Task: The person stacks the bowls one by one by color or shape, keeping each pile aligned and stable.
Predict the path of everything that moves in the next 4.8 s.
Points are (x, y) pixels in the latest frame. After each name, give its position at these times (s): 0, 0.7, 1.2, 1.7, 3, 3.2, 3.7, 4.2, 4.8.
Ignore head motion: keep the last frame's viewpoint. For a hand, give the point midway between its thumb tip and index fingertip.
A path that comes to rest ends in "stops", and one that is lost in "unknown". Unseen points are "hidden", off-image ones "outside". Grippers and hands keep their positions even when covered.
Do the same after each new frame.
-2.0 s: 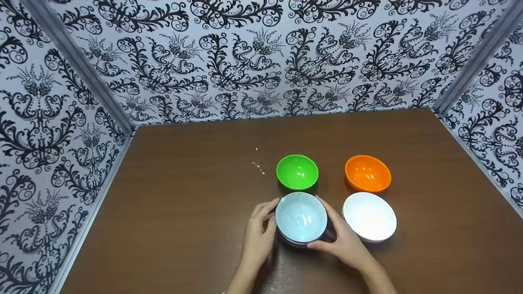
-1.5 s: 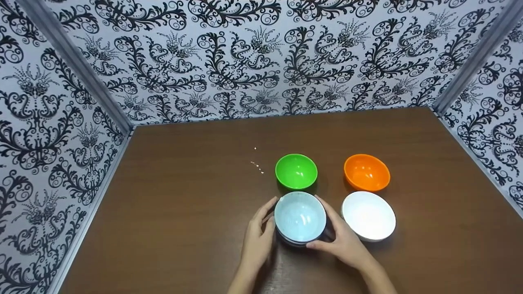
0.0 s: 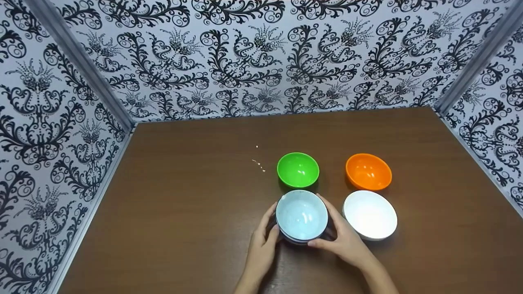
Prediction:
right hand: (314, 219) (314, 219) (315, 220) (319, 219) (366, 201) (378, 199) (399, 199) (397, 202) (388, 211)

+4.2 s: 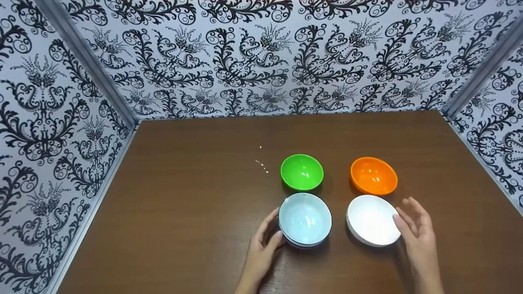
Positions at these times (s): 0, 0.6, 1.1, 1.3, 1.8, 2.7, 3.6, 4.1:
right hand: (402, 208) (393, 217) (394, 220) (394, 221) (395, 223) (392, 220) (393, 221) (393, 214)

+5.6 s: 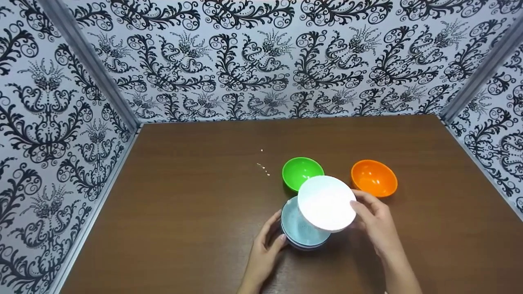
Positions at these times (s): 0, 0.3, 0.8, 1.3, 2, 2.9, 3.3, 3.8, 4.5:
white bowl: (327, 203) (320, 206) (311, 211) (308, 213) (305, 214) (306, 210) (306, 211) (309, 213) (309, 215)
right hand: (350, 198) (343, 197) (332, 199) (330, 199) (326, 200) (326, 201) (320, 216) (323, 221) (322, 221)

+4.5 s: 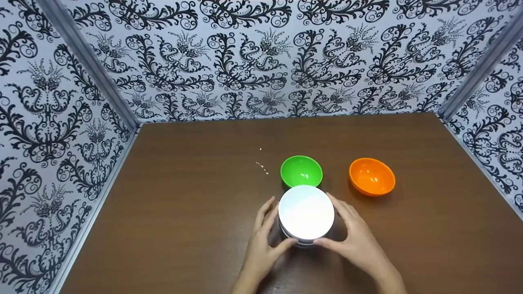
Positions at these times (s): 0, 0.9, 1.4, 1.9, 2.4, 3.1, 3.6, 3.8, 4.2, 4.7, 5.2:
right hand: (320, 219) (320, 220) (321, 220) (321, 220) (321, 220) (324, 218) (336, 209) (342, 205) (363, 195) (386, 194) (394, 194)

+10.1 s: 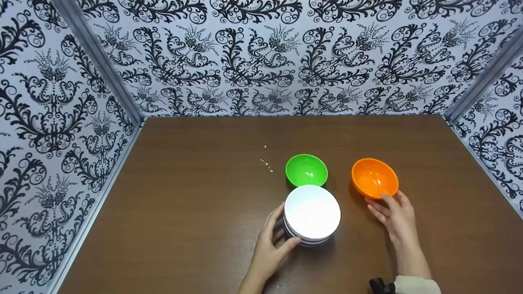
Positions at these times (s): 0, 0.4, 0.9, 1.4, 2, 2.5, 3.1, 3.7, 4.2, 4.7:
orange bowl: (375, 179) (373, 180) (371, 182) (368, 185) (368, 186) (368, 185) (368, 184) (368, 182) stops
right hand: (391, 191) (389, 193) (386, 194) stops

